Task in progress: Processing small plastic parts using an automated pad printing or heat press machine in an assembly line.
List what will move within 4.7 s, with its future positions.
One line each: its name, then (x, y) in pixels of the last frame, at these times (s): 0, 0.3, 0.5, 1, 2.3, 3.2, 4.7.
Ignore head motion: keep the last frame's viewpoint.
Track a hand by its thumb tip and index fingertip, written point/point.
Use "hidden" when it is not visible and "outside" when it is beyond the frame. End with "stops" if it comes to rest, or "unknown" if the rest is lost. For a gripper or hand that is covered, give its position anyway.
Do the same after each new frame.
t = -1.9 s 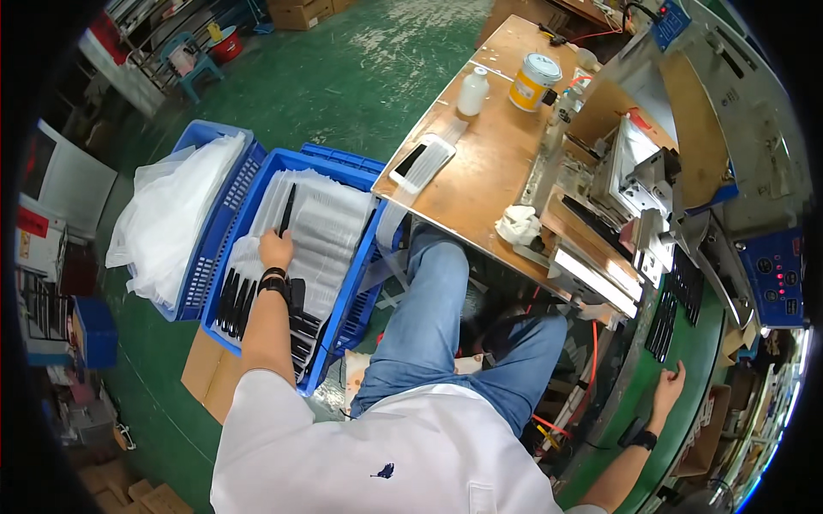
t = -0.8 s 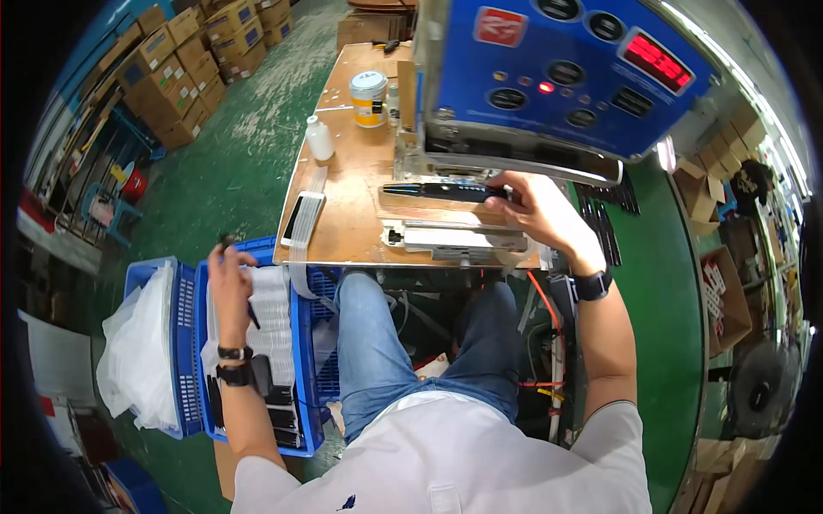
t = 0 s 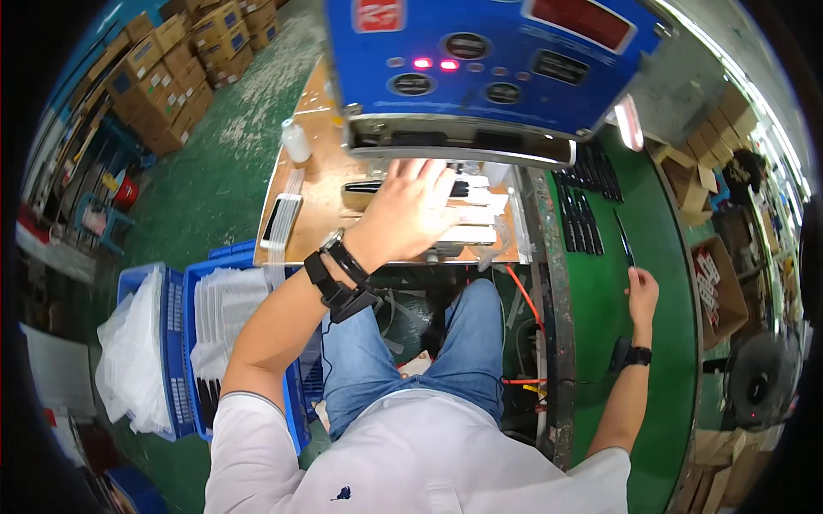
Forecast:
long glossy black plastic part: (625, 242) (616, 248) (611, 228) (607, 220) stops
long glossy black plastic part: (406, 188) (421, 182) (421, 182) (421, 182) (503, 188) (611, 225) hidden
long glossy black plastic part: hidden hidden (191, 401) (209, 396) (180, 334) (411, 186) (487, 165)
left hand: (459, 211)/(453, 179) (368, 268)/(355, 238) (241, 322)/(230, 313) (212, 405)/(212, 405) (179, 333)/(178, 324) (408, 198)/(410, 176) (221, 422)/(216, 425)
right hand: (632, 269)/(631, 273) (627, 271)/(635, 270) (629, 255)/(634, 246) (640, 251)/(645, 237) (541, 216)/(549, 197) (612, 251)/(621, 242) (589, 211)/(586, 191)

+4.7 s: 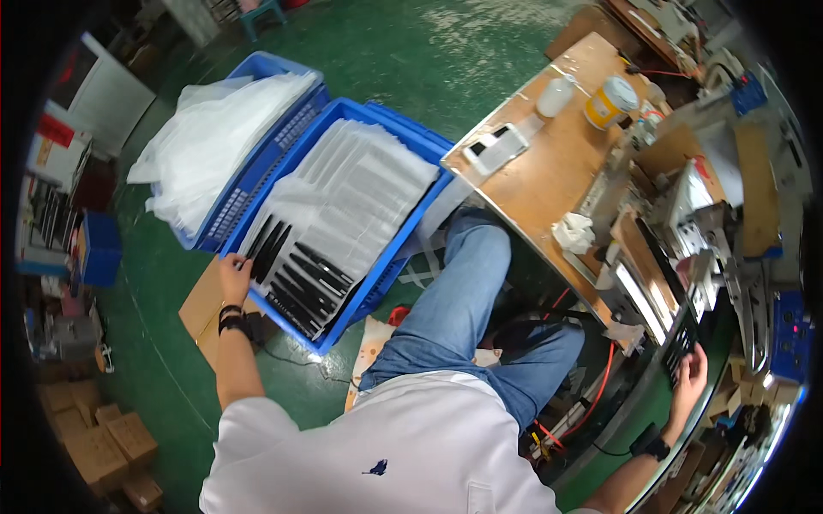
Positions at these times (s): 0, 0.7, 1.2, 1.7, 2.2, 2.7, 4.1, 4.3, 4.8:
long glossy black plastic part: (661, 260) (629, 240) (690, 354) (678, 373) (681, 365) (681, 365) hidden hidden hidden
long glossy black plastic part: (257, 240) (264, 233) (270, 239) (262, 200) (332, 125) (636, 232) (657, 256) stops
long glossy black plastic part: hidden hidden hidden hidden hidden hidden (276, 235) (254, 253) (238, 256)
left hand: (249, 262)/(241, 261) (258, 248)/(249, 247) (263, 260)/(257, 258) (247, 209)/(241, 205) (318, 85)/(340, 79) (659, 255)/(663, 238) (274, 235)/(276, 227) (254, 222)/(252, 216) (223, 241)/(221, 240)
right hand: (688, 359)/(697, 344) (671, 299)/(684, 280) (688, 374)/(693, 372) (668, 391)/(668, 394) (660, 396)/(670, 400) (642, 412)/(662, 418) (658, 410)/(667, 404) (668, 401)/(677, 391) (668, 354)/(677, 336)

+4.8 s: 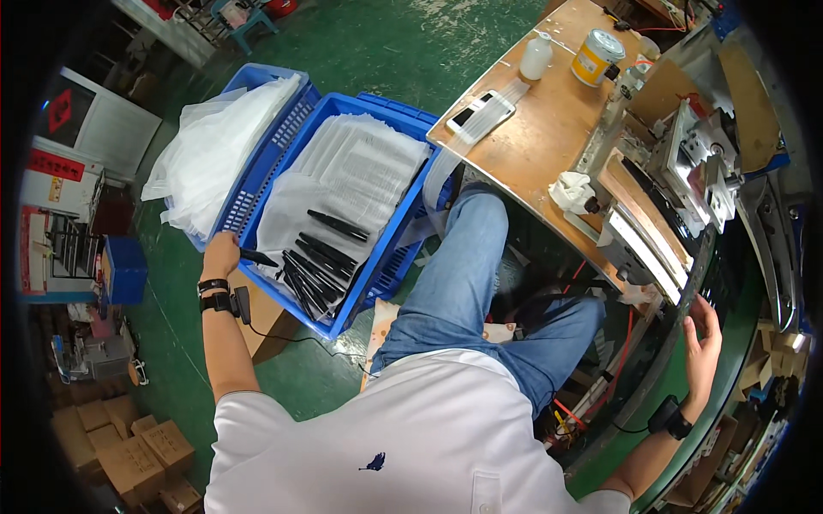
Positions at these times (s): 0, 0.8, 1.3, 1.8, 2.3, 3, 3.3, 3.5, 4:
long glossy black plastic part: (657, 206) (657, 206) (657, 206) (652, 203) (726, 321) (707, 377) (715, 343) (716, 329) hidden
long glossy black plastic part: (251, 254) (257, 259) (264, 212) (432, 122) (662, 206) (658, 209) (659, 214) (650, 204) (656, 204)
white foam liner sheet: (337, 199) (367, 187) stops
left hand: (235, 242)/(234, 241) (261, 239)/(242, 239) (256, 213)/(257, 233) (410, 157)/(420, 160) (642, 190)/(656, 175) (644, 197)/(652, 187) (642, 204)/(660, 200) (635, 195)/(652, 188) (621, 235)/(652, 209)
right hand: (690, 319)/(699, 298) (686, 319)/(692, 302) (687, 326)/(697, 307) (678, 246)/(688, 225) (718, 354)/(721, 350) (696, 391)/(695, 397) (703, 362)/(703, 366) (703, 350)/(708, 352) (698, 355)/(709, 358)

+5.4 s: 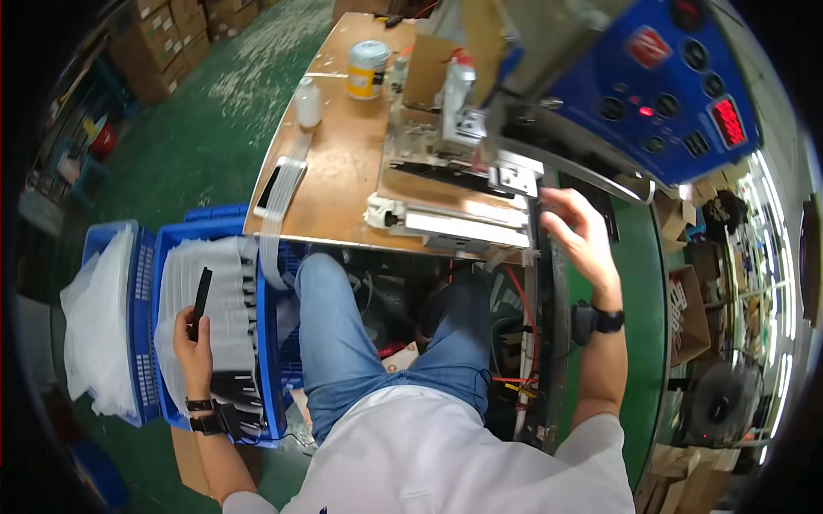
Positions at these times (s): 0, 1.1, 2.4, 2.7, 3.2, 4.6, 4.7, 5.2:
long glossy black plastic part: (453, 179) (578, 258) hidden hidden (587, 234) stops
long glossy black plastic part: (199, 303) (450, 174) (462, 178) (470, 168) (602, 254) hidden hidden hidden
long glossy black plastic part: hidden hidden (207, 337) (240, 262) (466, 173) (458, 174) stops
left hand: (203, 317)/(194, 307) (355, 240)/(364, 207) (211, 361)/(202, 351) (240, 283)/(235, 264) (453, 190)/(458, 164) (226, 398)/(224, 383) (227, 397)/(227, 382) (219, 394)/(216, 383)
right hand: (550, 216)/(549, 195) (578, 282)/(589, 280) (517, 200)/(520, 180) (512, 200)/(517, 180) (602, 282)/(607, 279) (573, 234)/(571, 215) (572, 233)/(569, 215) (534, 204)/(533, 182)

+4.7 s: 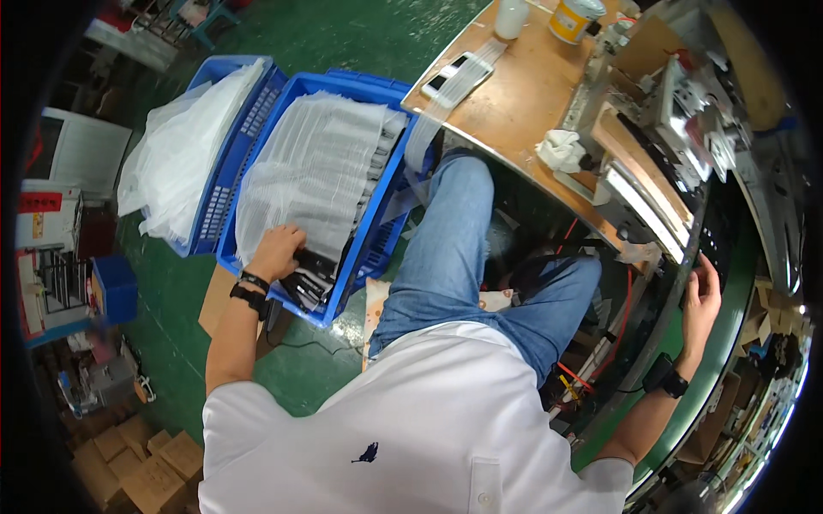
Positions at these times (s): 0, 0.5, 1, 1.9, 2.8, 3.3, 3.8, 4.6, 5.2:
long glossy black plastic part: (655, 157) (655, 157) (688, 188) (694, 302) (706, 293) (714, 285) stops
long glossy black plastic part: (312, 258) (304, 252) (460, 115) (648, 154) (648, 154) (634, 153) (701, 316) (705, 300) hidden
long glossy black plastic part: hidden hidden hidden hidden (299, 259) (382, 101) (596, 140) (666, 154) (666, 154)
left hand: (292, 262)/(300, 248) (285, 257)/(288, 245) (463, 134)/(470, 110) (412, 179)/(419, 162) (293, 263)/(292, 257) (410, 121)/(411, 93) (647, 183)/(668, 160) (287, 247)/(290, 240) (288, 277)/(294, 263)
right hand: (695, 273)/(700, 254) (693, 226)/(699, 206) (696, 235)/(708, 219) (685, 325)/(692, 322) (690, 277)/(697, 257) (676, 208)/(685, 190) (694, 338)/(701, 334) (700, 316)/(706, 312) (703, 285)/(708, 275)

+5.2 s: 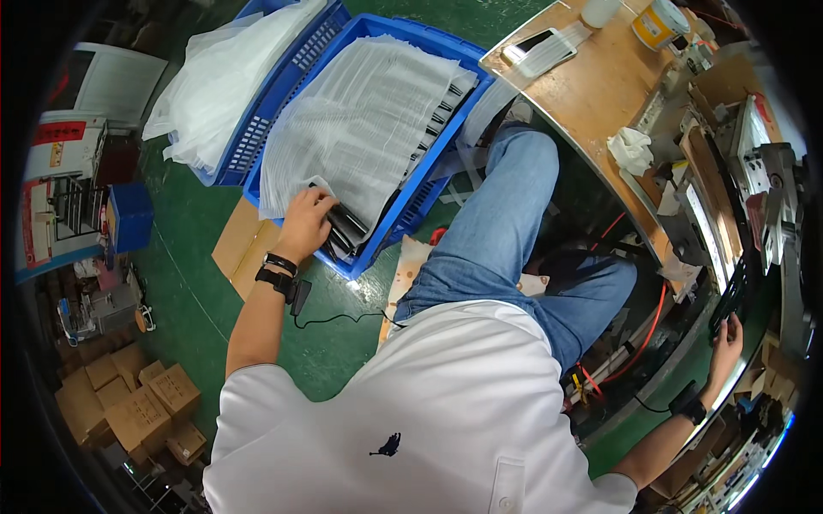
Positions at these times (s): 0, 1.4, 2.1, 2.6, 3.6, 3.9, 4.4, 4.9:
long glossy black plastic part: (725, 182) (730, 338) (726, 322) hidden hidden hidden hidden (729, 327)
long glossy black plastic part: (338, 213) (682, 167) (722, 183) (722, 183) (694, 174) (695, 164) (713, 197) (705, 368)
long glossy black plastic part: hidden hidden (325, 230) (323, 224) (326, 116) (251, 171) (638, 91) (731, 202)
white foam liner sheet: (360, 131) (360, 131) (360, 131) (360, 131) (378, 126) (351, 132) (450, 99) (450, 99)
left hand: (322, 220)/(332, 206) (715, 213)/(740, 203) (318, 214)/(317, 210) (322, 226)/(311, 224) (327, 133)/(323, 130) (261, 161)/(254, 164) (619, 99)/(621, 67) (717, 227)/(736, 200)
right hand: (725, 322)/(731, 315) (721, 357)/(724, 358) (717, 347)/(725, 346) (741, 315)/(751, 302) (730, 243)/(736, 225) (735, 236)/(738, 221) (749, 282)/(761, 273) (699, 385)/(697, 386)

